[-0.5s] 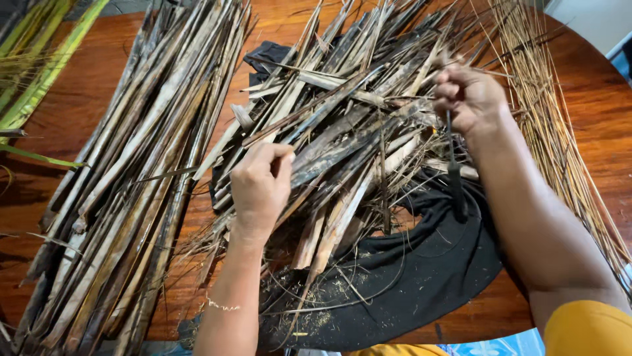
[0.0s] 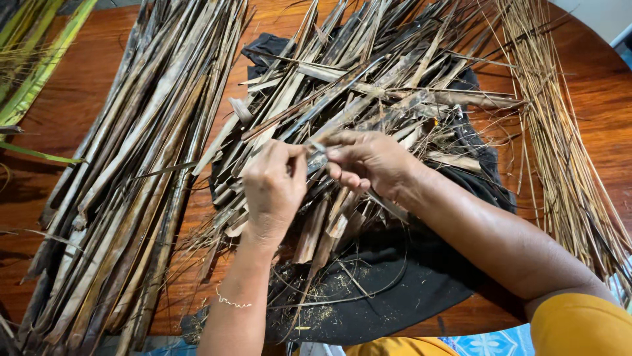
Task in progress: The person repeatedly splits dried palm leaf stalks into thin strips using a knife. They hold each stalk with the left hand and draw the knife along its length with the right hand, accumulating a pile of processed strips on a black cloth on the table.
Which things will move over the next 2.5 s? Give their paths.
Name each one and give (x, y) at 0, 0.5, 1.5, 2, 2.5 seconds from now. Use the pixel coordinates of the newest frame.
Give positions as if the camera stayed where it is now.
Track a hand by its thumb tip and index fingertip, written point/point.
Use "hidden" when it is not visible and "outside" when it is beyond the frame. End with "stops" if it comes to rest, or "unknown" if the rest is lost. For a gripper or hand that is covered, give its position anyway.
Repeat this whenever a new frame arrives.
knife with dark handle: (373, 194) (428, 155) (416, 155) (398, 168) (398, 161)
thin palm leaf strip: (383, 99) (380, 83) (386, 86) (378, 86) (376, 81)
left hand: (301, 152)/(302, 156) (293, 150)/(289, 151) (306, 154)/(304, 153) (302, 152)/(300, 153) (298, 152)/(298, 152)
right hand: (329, 155)/(318, 146) (403, 83)/(393, 78) (396, 81)/(386, 74) (362, 109)/(357, 99) (371, 102)/(371, 91)

